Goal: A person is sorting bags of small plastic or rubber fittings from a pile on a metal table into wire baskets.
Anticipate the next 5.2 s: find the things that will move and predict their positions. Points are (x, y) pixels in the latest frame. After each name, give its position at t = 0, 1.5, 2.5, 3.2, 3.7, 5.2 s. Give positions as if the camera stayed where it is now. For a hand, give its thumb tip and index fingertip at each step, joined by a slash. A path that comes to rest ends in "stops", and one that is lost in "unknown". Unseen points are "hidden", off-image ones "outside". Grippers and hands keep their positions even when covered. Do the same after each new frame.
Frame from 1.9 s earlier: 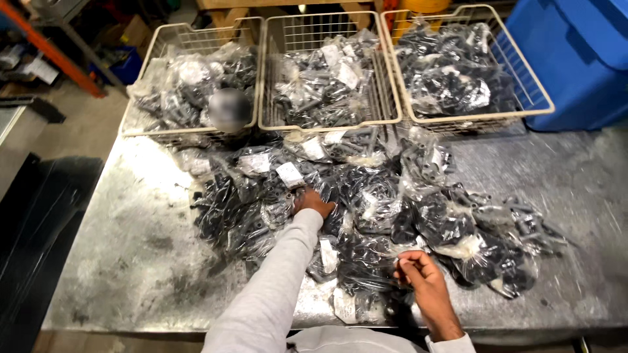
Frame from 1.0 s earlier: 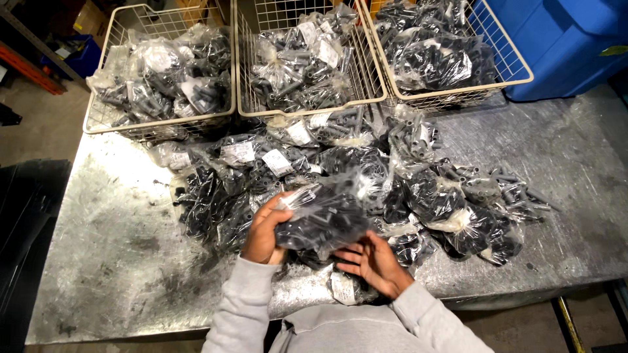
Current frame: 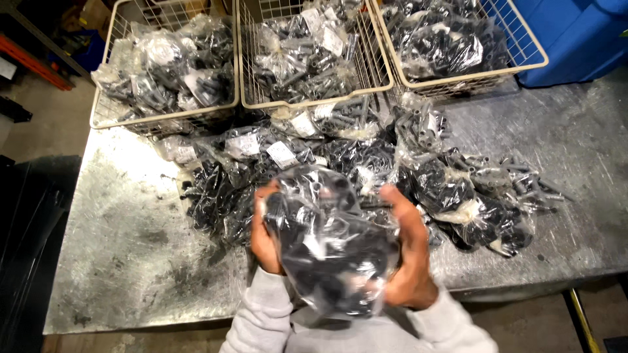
large labelled bag of black fittings: (329, 243) (347, 231) (397, 191) (459, 6) (450, 38) (450, 38)
left hand: (263, 206)/(282, 196) (278, 204)/(263, 197) (372, 132)/(362, 120) (413, 1)/outside (389, 63)/(384, 61) (346, 229)/(330, 198)
right hand: (353, 264)/(379, 210) (422, 206)/(373, 195) (462, 180)/(418, 169) outside/(526, 14) (486, 217)/(476, 215) (396, 196)/(376, 184)

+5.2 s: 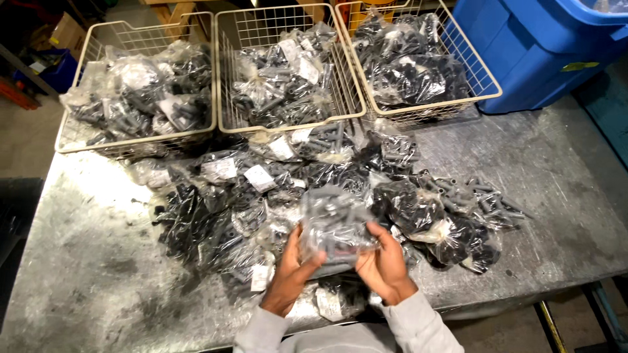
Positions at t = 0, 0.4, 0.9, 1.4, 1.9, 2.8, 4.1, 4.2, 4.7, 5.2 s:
bag of grey tube fittings: (336, 227) (325, 243) (322, 246) (312, 243) (304, 247) (297, 128) (277, 99) stops
small bag of short grey fittings: hidden hidden hidden hidden hidden (275, 227) (275, 227) (279, 230) (291, 244) (303, 258)
left hand: (322, 255)/(306, 223) (301, 250)/(297, 231) (289, 251)/(291, 233) (265, 253)/(272, 242) (264, 251)/(265, 246) (217, 298)/(225, 293) (294, 239)/(271, 215) (288, 234)/(273, 222) (269, 241)/(271, 232) (290, 264)/(280, 237)
right hand: (370, 220)/(350, 208) (356, 229)/(334, 222) (345, 236)/(337, 208) (346, 234)/(337, 220) (333, 249)/(326, 236) (308, 131)/(306, 128) (340, 258)/(334, 256) (343, 250)/(337, 250) (333, 251)/(327, 245) (320, 251)/(313, 246)

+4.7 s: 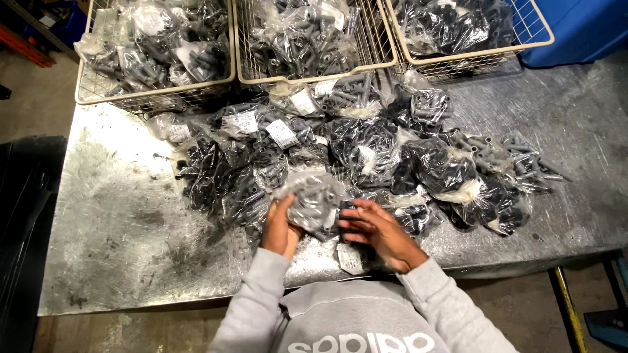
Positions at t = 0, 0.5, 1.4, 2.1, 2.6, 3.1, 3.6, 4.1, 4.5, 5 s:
small bag of short grey fittings: (314, 201) (327, 215) (335, 216) (324, 225) (314, 219) (313, 239) (209, 118) (148, 28) stops
labelled bag of long grey tubes: (245, 201) (245, 201) (245, 201) (245, 201) (245, 201) (245, 201) (245, 201) (245, 201) (245, 201) (258, 201)
left hand: (293, 196)/(295, 189) (316, 219)/(304, 192) (320, 222)/(316, 201) (314, 225)/(312, 217) (301, 219)/(299, 217) (289, 231)/(287, 226) (188, 109)/(183, 117) (183, 98)/(183, 99) (234, 218)/(231, 212) (253, 200)/(247, 218)
right hand: (359, 207)/(352, 203) (346, 207)/(337, 203) (359, 200)/(334, 198) (341, 210)/(332, 207) (337, 207)/(323, 199) (344, 213)/(332, 211) (376, 224)/(372, 216) (366, 234)/(365, 227) (332, 235)/(327, 230) (337, 240)/(329, 235)

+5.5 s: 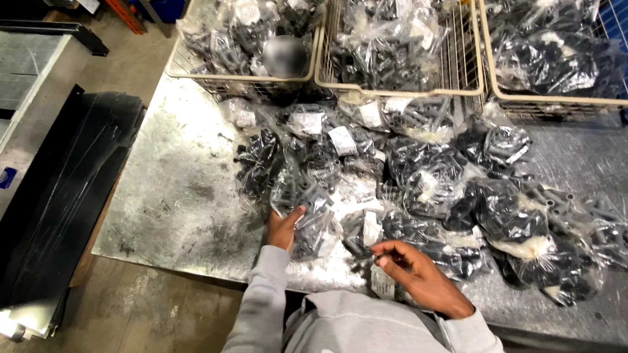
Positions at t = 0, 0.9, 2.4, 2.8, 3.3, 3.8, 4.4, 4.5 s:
labelled bag of long grey tubes: (304, 201) (367, 225) (359, 234) (366, 237) (401, 173) (432, 48) (443, 49) (443, 49)
left hand: (305, 206)/(290, 195) (315, 214)/(355, 214) (331, 212)/(336, 220) (333, 203)/(345, 211) (314, 225)/(320, 215) (278, 248)/(280, 238) (299, 223)/(284, 223) (306, 219)/(289, 221)
right hand: (381, 260)/(371, 251) (392, 249)/(388, 229) (398, 238)/(371, 241) (405, 235)/(377, 224) (422, 182)/(403, 169) (450, 65)/(447, 61) (416, 244)/(411, 245) (414, 248)/(411, 249)

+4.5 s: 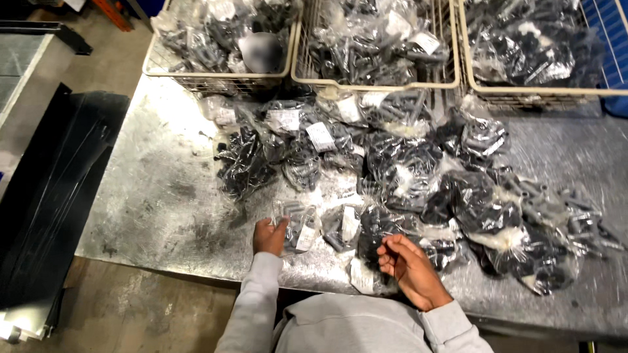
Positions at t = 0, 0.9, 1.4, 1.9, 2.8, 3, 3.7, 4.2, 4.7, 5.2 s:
small labelled bag of grey tubes: (297, 227) (309, 211) (347, 234) (352, 237) (318, 235) (305, 235) (269, 167) (219, 18) stops
left hand: (287, 217)/(271, 219) (276, 208)/(280, 204) (331, 285)/(337, 279) (279, 232)/(288, 228) (287, 214)/(329, 208) (270, 220)/(298, 213) (246, 151)/(264, 150) (231, 75)/(252, 78) (217, 179)/(207, 179) (237, 165)/(239, 175)
right hand: (389, 243)/(387, 244) (361, 225)/(348, 224) (390, 209)/(367, 222) (413, 209)/(363, 208) (411, 222)/(367, 190) (447, 217)/(404, 189) (439, 227)/(414, 212) (440, 241)/(418, 230) (421, 224)/(401, 223) (390, 221)/(373, 224)

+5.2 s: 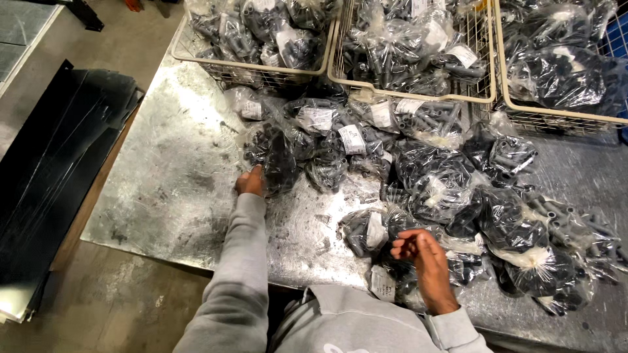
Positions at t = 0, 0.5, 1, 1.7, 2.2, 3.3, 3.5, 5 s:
knotted bag of black fittings: (270, 159) (316, 199) (366, 238) (386, 229) (378, 223) (417, 221) (459, 213) (587, 83)
left hand: (259, 164)/(259, 173) (280, 206)/(288, 200) (308, 224)/(324, 207) (344, 227)/(344, 206) (323, 195)/(363, 179) (363, 190)/(385, 182) (411, 183)/(424, 178) (353, 200)/(357, 201)
right hand: (421, 235)/(401, 236) (389, 235)/(357, 235) (402, 264)/(387, 230) (433, 244)/(386, 243) (407, 282)/(398, 251) (472, 249)/(460, 233) (508, 240)/(493, 219) (477, 258)/(468, 253)

